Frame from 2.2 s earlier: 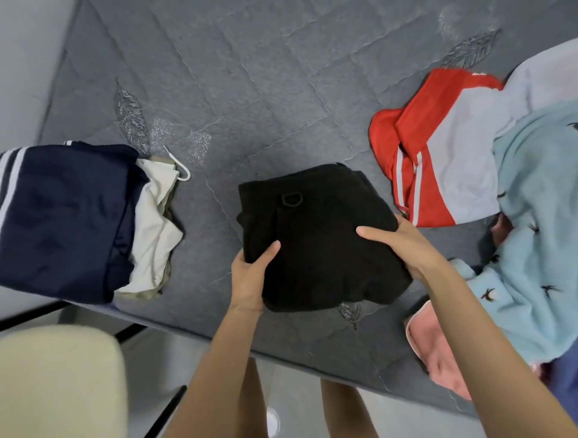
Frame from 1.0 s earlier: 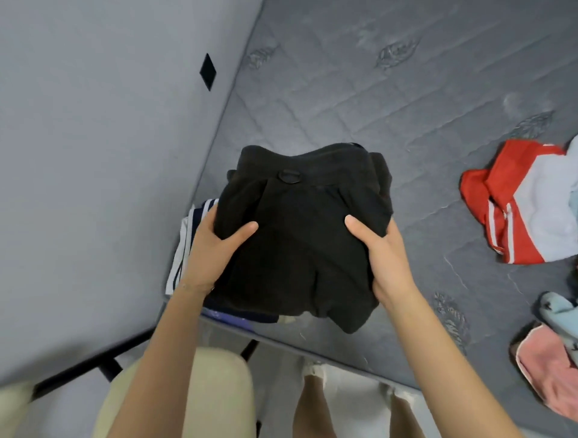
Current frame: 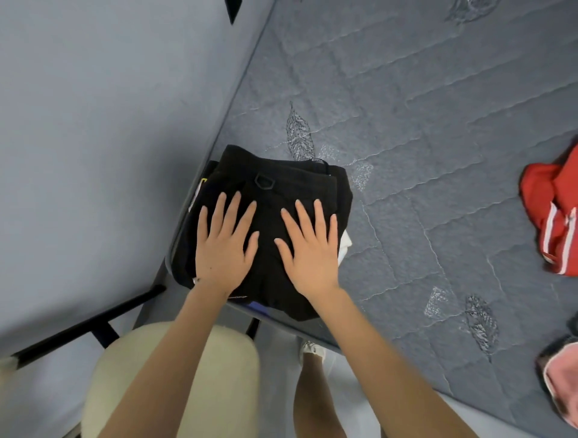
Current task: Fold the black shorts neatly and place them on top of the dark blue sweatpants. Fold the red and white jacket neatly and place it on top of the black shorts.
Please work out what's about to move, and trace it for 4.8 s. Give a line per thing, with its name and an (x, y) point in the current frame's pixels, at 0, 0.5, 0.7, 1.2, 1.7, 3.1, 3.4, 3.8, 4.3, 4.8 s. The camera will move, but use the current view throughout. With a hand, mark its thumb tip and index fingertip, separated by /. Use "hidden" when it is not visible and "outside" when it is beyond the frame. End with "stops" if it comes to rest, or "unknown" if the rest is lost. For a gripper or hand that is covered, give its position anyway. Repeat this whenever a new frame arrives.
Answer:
black shorts: (266, 230) (220, 205) stops
red and white jacket: (553, 212) (553, 212) (553, 212) (553, 212) (553, 212) outside outside outside outside outside
left hand: (255, 231)/(249, 205) (371, 229)/(357, 185) (474, 265)/(466, 219) outside outside outside outside outside outside unknown
right hand: (279, 238)/(286, 213) (403, 241)/(434, 203) (519, 277)/(549, 239) outside outside outside outside outside unknown

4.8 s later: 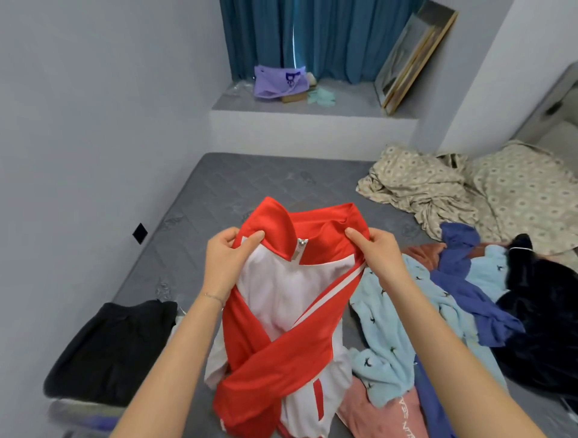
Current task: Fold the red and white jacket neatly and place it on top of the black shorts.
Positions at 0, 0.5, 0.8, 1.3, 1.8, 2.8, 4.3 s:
red and white jacket: (287, 321) (281, 303) (295, 284) (332, 277) (326, 298) (304, 304) (305, 303)
left hand: (264, 232)/(242, 249) (276, 221)/(260, 235) (263, 201)/(238, 219) (269, 138)/(262, 149) (295, 230)/(279, 235) (264, 298)/(261, 294) (254, 332)/(261, 338)
right hand: (346, 230)/(358, 246) (337, 247)/(335, 264) (355, 212)/(360, 236) (417, 119)/(421, 154) (358, 226)/(361, 238) (309, 285)/(322, 277) (261, 312)/(257, 309)

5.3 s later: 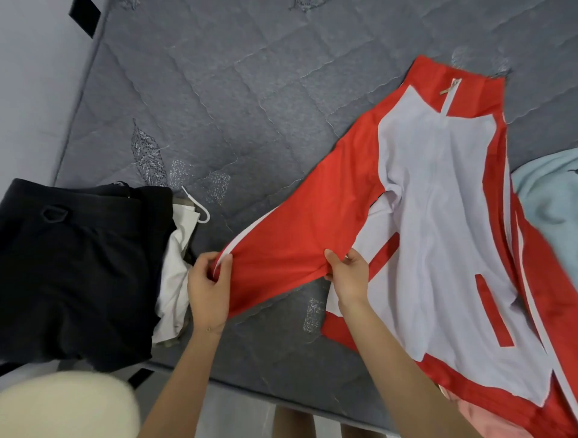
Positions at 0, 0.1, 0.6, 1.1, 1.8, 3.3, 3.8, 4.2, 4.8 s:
red and white jacket: (438, 230) (436, 232) (435, 237) (441, 234) (456, 220) (453, 210) (447, 214) (447, 210) (441, 212)
left hand: (227, 255)/(227, 261) (237, 265)/(229, 275) (244, 277)/(238, 280) (322, 226)/(328, 218) (326, 195)/(327, 181) (363, 81)/(373, 90) (345, 108)/(357, 107) (342, 87)/(363, 86) (325, 109)/(324, 106)
right hand: (328, 250)/(328, 254) (330, 256)/(331, 259) (308, 262)/(313, 247) (301, 270)/(318, 222) (418, 195)/(417, 183) (538, 166)/(537, 164) (546, 176)/(544, 172) (547, 175)/(548, 173) (525, 168)/(528, 173)

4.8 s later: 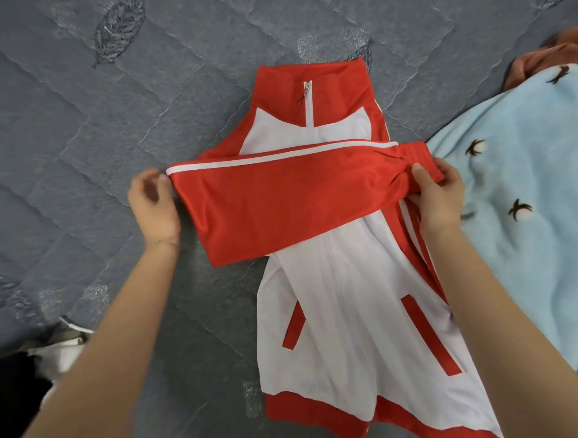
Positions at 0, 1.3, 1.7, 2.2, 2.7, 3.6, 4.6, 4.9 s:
red and white jacket: (339, 248) (330, 276) (328, 281) (322, 279) (324, 284) (391, 303) (447, 286) (501, 288)
left hand: (165, 182)/(166, 176) (267, 377)/(240, 367) (255, 387)/(248, 389) (255, 387)/(241, 388) (343, 334)/(323, 305) (523, 206)/(525, 218) outside/(576, 131) outside
right hand: (414, 164)/(424, 161) (397, 291)/(415, 250) (433, 289)/(433, 282) (402, 312)/(405, 309) (404, 309)/(403, 309) (546, 289)/(537, 306) outside outside

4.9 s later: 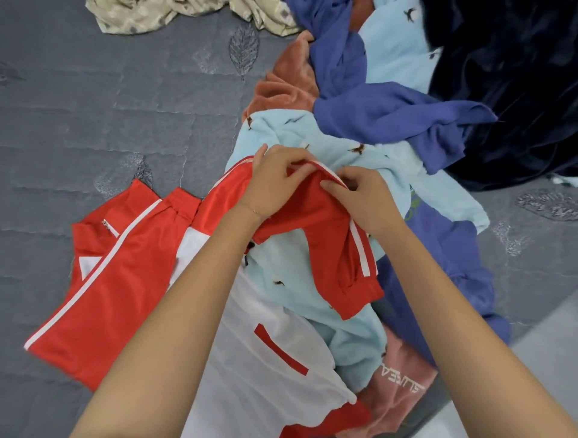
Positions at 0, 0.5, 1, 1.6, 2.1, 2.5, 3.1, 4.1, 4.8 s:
red and white jacket: (221, 312) (234, 304) (218, 293) (201, 322) (171, 333) (170, 342) (168, 340) (165, 342) (179, 354)
left hand: (311, 162)/(318, 162) (263, 104)/(272, 98) (441, 189)/(416, 117) (213, 187)/(208, 190) (76, 275)/(58, 276) (39, 349)/(30, 346) (65, 355)/(53, 352) (173, 394)/(147, 370) outside
right hand: (322, 181)/(324, 191) (349, 202)/(357, 210) (455, 102)/(415, 119) (313, 176)/(317, 142) (192, 237)/(200, 201) (169, 261)/(174, 228) (189, 247)/(212, 251) (184, 358)/(189, 306) (308, 393)/(308, 342)

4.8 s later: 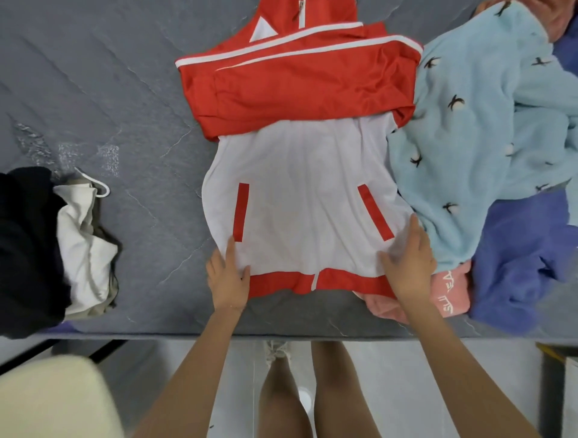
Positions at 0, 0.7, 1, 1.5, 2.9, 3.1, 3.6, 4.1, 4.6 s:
red and white jacket: (307, 154) (300, 152) (306, 99) (299, 81) (297, 65) (296, 66) (272, 137) (268, 139) (261, 128)
left hand: (247, 265)/(229, 237) (249, 250)/(242, 242) (219, 144)/(223, 149) (210, 30)/(207, 37) (269, 141)/(285, 98) (248, 133)/(276, 103) (216, 203)/(247, 170) (331, 232)/(329, 179) (328, 178)/(339, 144)
right hand: (382, 251)/(415, 216) (351, 234)/(360, 223) (385, 130)/(388, 130) (387, 17)/(398, 31) (373, 57)/(415, 29) (369, 60)/(397, 53) (341, 139)/(348, 138) (340, 145)/(344, 135) (336, 123)/(327, 127)

